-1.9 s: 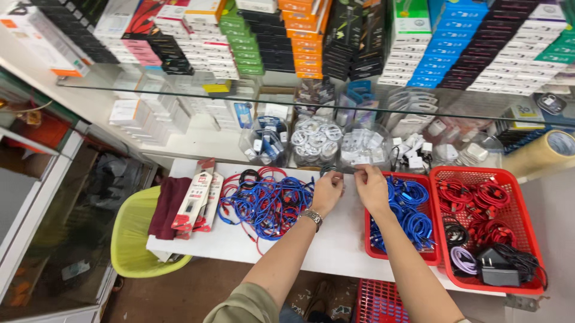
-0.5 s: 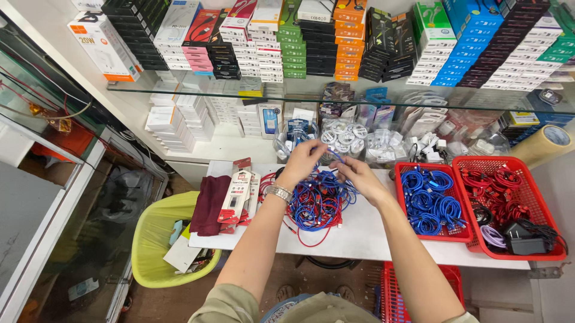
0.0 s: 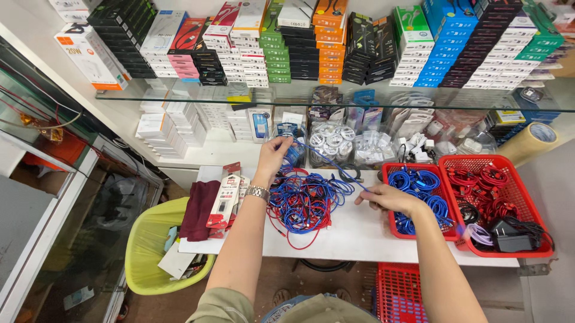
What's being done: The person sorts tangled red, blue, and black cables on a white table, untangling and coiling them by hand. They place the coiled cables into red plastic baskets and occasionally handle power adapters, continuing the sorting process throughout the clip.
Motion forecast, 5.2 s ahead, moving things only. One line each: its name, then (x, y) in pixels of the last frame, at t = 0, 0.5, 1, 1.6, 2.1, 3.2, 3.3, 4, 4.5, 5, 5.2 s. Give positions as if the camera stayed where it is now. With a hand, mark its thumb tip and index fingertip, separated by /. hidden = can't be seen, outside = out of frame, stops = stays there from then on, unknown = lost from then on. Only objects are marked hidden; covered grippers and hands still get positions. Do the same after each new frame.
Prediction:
blue cable: (323, 161) (337, 166) (348, 173) (349, 147) (341, 137) (352, 126) (345, 127) (330, 160) (340, 146) (305, 174) (333, 159)
left hand: (293, 139)/(297, 145) (330, 174)/(322, 166) (345, 167)/(337, 174) (328, 159)/(336, 164) (296, 133)/(303, 135) (286, 134)/(284, 133) (277, 130)/(277, 127) (287, 140)/(290, 138) (324, 163)/(326, 172) (316, 138)/(323, 145) (326, 156)/(330, 169)
right hand: (359, 195)/(357, 197) (347, 150)/(344, 154) (337, 158)/(335, 160) (379, 127)/(370, 134) (394, 159)/(384, 164) (441, 151)/(432, 155) (450, 165)/(438, 167) (378, 183)/(369, 194) (363, 143)/(356, 147) (307, 204)/(297, 211) (354, 158)/(348, 164)

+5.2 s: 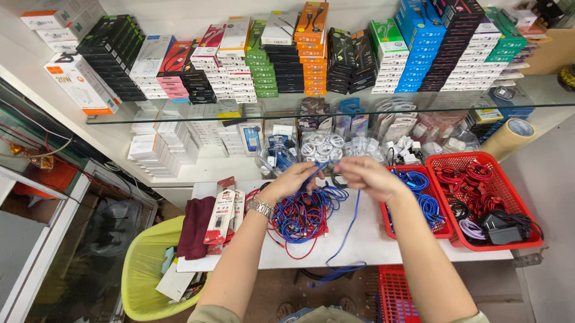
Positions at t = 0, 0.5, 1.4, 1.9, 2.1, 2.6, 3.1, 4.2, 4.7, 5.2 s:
blue cable: (323, 168) (318, 172) (305, 149) (277, 151) (282, 169) (298, 145) (300, 174) (313, 158) (314, 158) (331, 162)
left hand: (316, 165)/(321, 177) (324, 149)/(330, 155) (315, 158)/(308, 157) (282, 157)/(273, 155) (280, 173)/(269, 181) (278, 132)/(281, 140) (293, 173)/(287, 183) (304, 145)/(308, 158) (310, 157)/(307, 157) (324, 160)/(327, 162)
right hand: (343, 165)/(337, 171) (320, 207)/(311, 218) (344, 184)/(339, 188) (363, 185)/(359, 188) (380, 158)/(373, 160) (363, 167)/(361, 169) (342, 169)/(336, 172) (323, 160)/(314, 158) (325, 160)/(320, 155) (353, 163)/(348, 158)

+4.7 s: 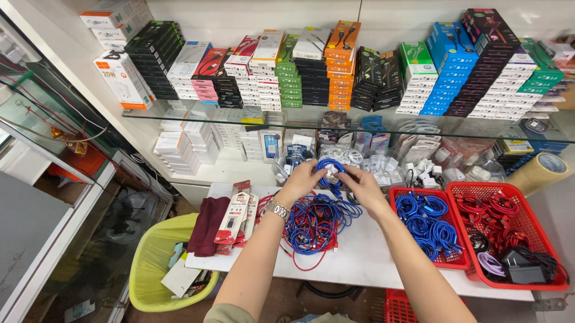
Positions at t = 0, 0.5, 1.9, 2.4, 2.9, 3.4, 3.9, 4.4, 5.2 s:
blue cable: (330, 172) (347, 179) (434, 200) (432, 203) (428, 208) stops
black cable: hidden hidden hidden hidden hidden (306, 214) (323, 188) (355, 178) (361, 210)
left hand: (326, 171)/(323, 171) (340, 175)/(343, 177) (430, 200)/(422, 190) (423, 205)/(419, 200) (364, 190)/(363, 190) (293, 196)/(294, 198) (311, 207)/(312, 192) (343, 174)/(348, 164) (357, 192)/(362, 194)
right hand: (340, 176)/(336, 170) (368, 181)/(364, 176) (439, 204)/(437, 204) (438, 212)/(446, 198) (376, 193)/(378, 185) (312, 226)/(314, 221) (332, 171)/(328, 177) (363, 159)/(356, 164) (417, 179)/(412, 180)

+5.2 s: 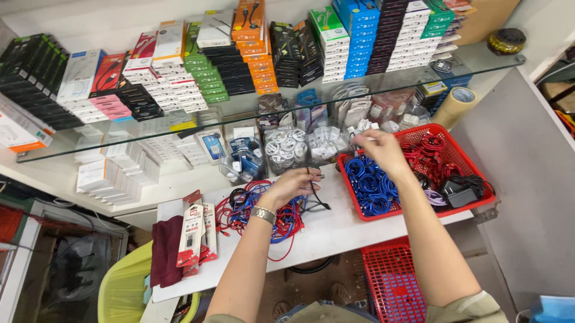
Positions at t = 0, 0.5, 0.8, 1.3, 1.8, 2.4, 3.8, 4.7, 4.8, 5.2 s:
black cable: (317, 184) (325, 192) (327, 190) (307, 186) (316, 186) (312, 186) (289, 179) (294, 178) (294, 179) (302, 175)
left hand: (309, 168)/(315, 169) (305, 162)/(310, 167) (319, 157)/(327, 166) (285, 134)/(299, 128) (303, 166)/(308, 177) (310, 168)/(308, 182) (278, 176)/(270, 187) (297, 170)/(298, 179) (295, 171)/(300, 178) (299, 173)/(305, 167)
right hand: (358, 141)/(355, 142) (367, 160)/(359, 156) (339, 159)/(328, 148) (306, 185)/(298, 185) (329, 156)/(324, 159) (330, 170)/(327, 175) (321, 183)/(316, 184) (300, 181)/(303, 164) (299, 183)/(295, 168) (313, 177)/(313, 162)

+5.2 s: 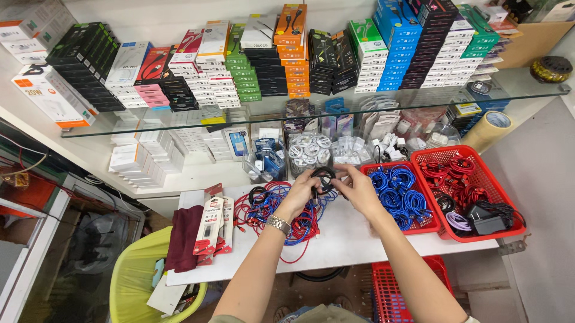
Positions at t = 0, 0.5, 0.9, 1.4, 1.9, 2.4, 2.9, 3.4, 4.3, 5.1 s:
black cable: (323, 179) (329, 176) (349, 182) (390, 177) (449, 184) (445, 196) (444, 202) stops
gray braided cable: (331, 178) (331, 178) (331, 178) (331, 178) (331, 178) (331, 178) (331, 178) (327, 182) (327, 177) (314, 184)
left hand: (320, 178)/(326, 173) (322, 174)/(321, 169) (344, 174)/(346, 172) (390, 177)/(385, 174) (438, 182)/(437, 178) (441, 192)/(436, 188) (378, 173)/(377, 170) (314, 192)/(315, 193) (319, 159)/(323, 157) (213, 188)/(219, 184)
right hand: (334, 183)/(336, 168) (343, 185)/(348, 176) (356, 182)/(361, 173) (405, 183)/(404, 170) (458, 185)/(458, 183) (454, 198)/(455, 193) (389, 165)/(390, 164) (327, 199)/(323, 195) (336, 165)/(331, 153) (406, 158)/(404, 161)

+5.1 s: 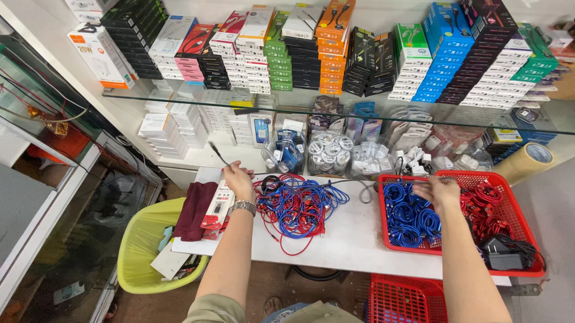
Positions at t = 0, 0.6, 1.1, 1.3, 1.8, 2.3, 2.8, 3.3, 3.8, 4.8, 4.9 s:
gray braided cable: (332, 181) (309, 179) (307, 152) (287, 153) (311, 156) (314, 185) (288, 161) (305, 162) (325, 182) (323, 173) (313, 168)
left hand: (234, 164)/(240, 162) (301, 160)/(303, 166) (293, 135)/(303, 136) (279, 135)/(286, 133) (298, 149)/(307, 155) (309, 184)/(310, 200) (280, 152)/(285, 158) (290, 148)/(297, 151) (323, 175)/(322, 190) (327, 160)/(334, 168) (330, 166)/(324, 174)
right hand: (433, 174)/(429, 177) (322, 179)/(316, 182) (307, 172)/(301, 175) (296, 189)/(289, 189) (328, 155)/(324, 154) (325, 188)/(323, 191) (346, 169)/(345, 167) (356, 174)/(353, 171) (359, 169)/(353, 173) (318, 196)/(318, 204) (317, 204)/(315, 204)

